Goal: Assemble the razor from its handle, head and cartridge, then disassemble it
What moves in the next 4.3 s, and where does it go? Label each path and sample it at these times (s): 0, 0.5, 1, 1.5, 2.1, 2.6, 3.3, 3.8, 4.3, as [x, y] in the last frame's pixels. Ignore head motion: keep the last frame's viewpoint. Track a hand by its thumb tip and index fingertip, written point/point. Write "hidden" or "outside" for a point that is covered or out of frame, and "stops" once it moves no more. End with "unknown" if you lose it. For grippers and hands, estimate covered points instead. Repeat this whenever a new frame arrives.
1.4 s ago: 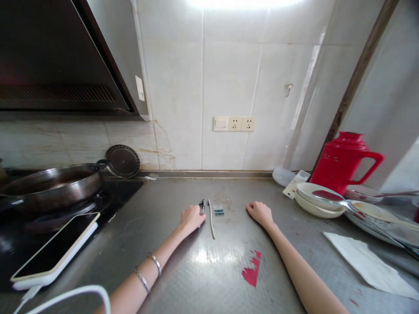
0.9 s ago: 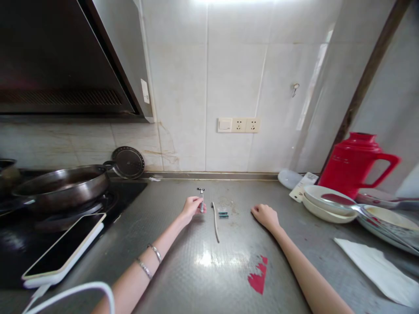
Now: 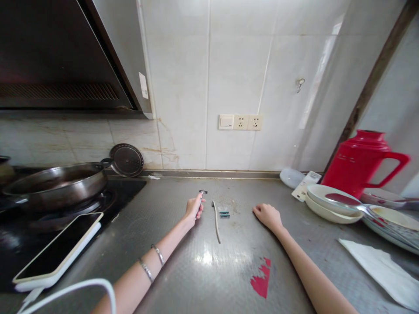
left hand: [202, 194]/[206, 201] [200, 193]/[200, 205] [200, 194]/[198, 206] [201, 193]/[200, 206] [206, 199]/[205, 211] [207, 202]/[206, 213] [205, 200]/[205, 212] stops
right hand: [256, 208]/[258, 216] [256, 208]/[258, 216] [256, 208]/[258, 216] [254, 205]/[256, 213] [212, 191]/[207, 194] [211, 194]/[206, 194] [213, 190]/[210, 187] [207, 195]/[203, 191] [214, 216]/[219, 221]

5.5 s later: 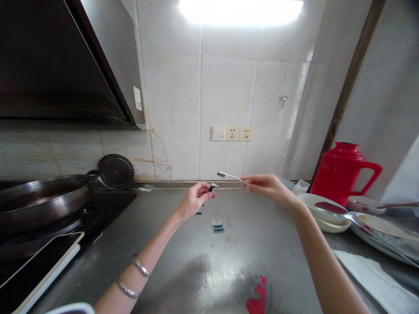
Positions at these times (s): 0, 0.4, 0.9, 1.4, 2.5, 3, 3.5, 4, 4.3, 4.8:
white toothbrush: [240, 179] [235, 186] [235, 184] [232, 186] stops
left hand: [213, 195]/[213, 192] [213, 195]/[215, 195] [214, 199]/[214, 200] [213, 199]/[214, 200] [214, 200]/[215, 201] stops
right hand: [247, 186]/[240, 180] [244, 189]/[237, 185] stops

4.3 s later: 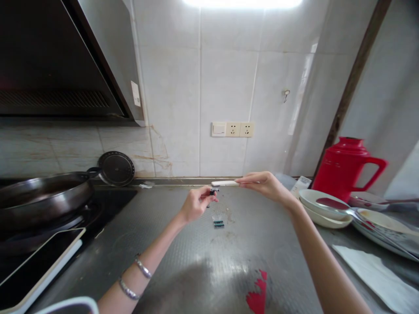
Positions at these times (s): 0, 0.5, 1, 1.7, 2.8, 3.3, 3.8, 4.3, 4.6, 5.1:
black and silver razor handle: [211, 195] [211, 195] [211, 195] [211, 195] [212, 196] [208, 194] [204, 189] stops
white toothbrush: [234, 182] [234, 183] [236, 182] [238, 183] [233, 183] [235, 169] [223, 192] [219, 199] [220, 197] [213, 206]
left hand: [216, 196]/[216, 197] [216, 197]/[216, 197] [216, 196]/[216, 198] [215, 196]/[215, 197] [217, 198]/[216, 198] [213, 192]/[211, 192] [204, 187]/[209, 192] unknown
right hand: [242, 186]/[234, 182] [242, 186]/[234, 182] [242, 186]/[235, 182] [244, 186]/[236, 183] [241, 186]/[233, 182] [238, 178]/[232, 166] [221, 198]/[220, 187] [218, 205]/[220, 190] [218, 205]/[221, 191] [213, 209]/[217, 195]

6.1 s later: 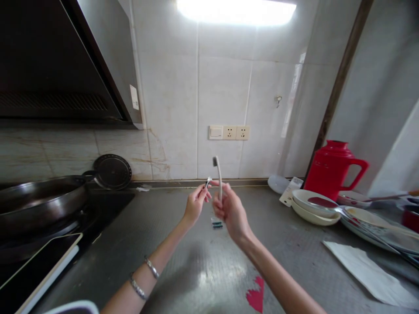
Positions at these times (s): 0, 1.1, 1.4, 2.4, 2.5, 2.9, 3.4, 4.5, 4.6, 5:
black and silver razor handle: [205, 188] [207, 194] stops
white toothbrush: [221, 184] [227, 182] [230, 182] [225, 182] [226, 183] [230, 183] [234, 181] [211, 206] stops
left hand: [208, 189]/[211, 188] [210, 191]/[213, 195] [209, 190]/[214, 198] [211, 192]/[212, 198] [211, 193]/[212, 199] [212, 194]/[212, 199] [212, 194]/[212, 199] [210, 189]/[208, 195] stops
right hand: [226, 186]/[211, 186] [228, 176]/[232, 190] [229, 176]/[232, 189] [228, 175]/[238, 186] [229, 175]/[240, 187] [232, 175]/[244, 187] [233, 174]/[244, 186] [212, 201]/[213, 213] stops

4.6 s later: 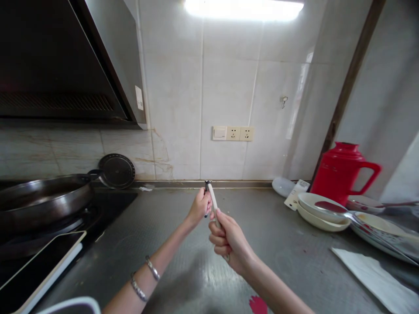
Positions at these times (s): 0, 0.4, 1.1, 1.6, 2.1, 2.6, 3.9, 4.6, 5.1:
white toothbrush: [216, 210] [218, 208] [219, 211] [225, 208] [219, 216] [228, 184] [223, 187] [230, 182] [231, 194]
left hand: [213, 190]/[211, 196] [215, 191]/[213, 197] [217, 193]/[214, 198] [219, 194]/[216, 200] [218, 193]/[215, 199] [217, 192]/[214, 197] [217, 197]/[212, 203] [214, 195]/[214, 197] [217, 198]/[217, 200]
right hand: [217, 203]/[217, 216] [218, 203]/[219, 215] [220, 206]/[220, 220] [225, 204]/[226, 217] [221, 211]/[223, 226] [226, 182]/[230, 192] [221, 188]/[225, 195] [230, 182]/[234, 191] [232, 190]/[242, 199]

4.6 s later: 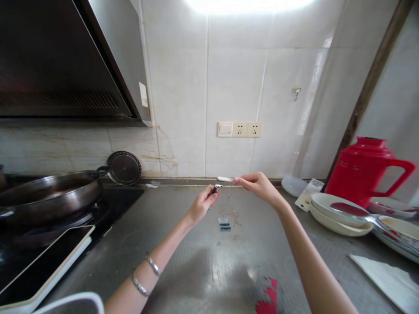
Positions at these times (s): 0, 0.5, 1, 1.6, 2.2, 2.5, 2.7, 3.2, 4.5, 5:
white toothbrush: [235, 181] [236, 193] [239, 192] [238, 187] [240, 185] [241, 188] [243, 186] [240, 182] [238, 178] [230, 182]
left hand: [219, 194]/[219, 196] [221, 197]/[222, 199] [221, 197]/[221, 201] [222, 198]/[222, 201] [223, 198]/[222, 201] [223, 197]/[222, 201] [222, 197]/[222, 201] [218, 191]/[221, 196] [218, 189]/[217, 190] [214, 187]/[213, 187]
right hand: [236, 180]/[240, 190] [237, 190]/[249, 199] [239, 191]/[245, 200] [238, 190]/[245, 199] [241, 190]/[247, 200] [243, 191]/[248, 202] [243, 191]/[247, 201] [238, 183]/[241, 194] [241, 179]/[234, 184] [229, 187]/[231, 196]

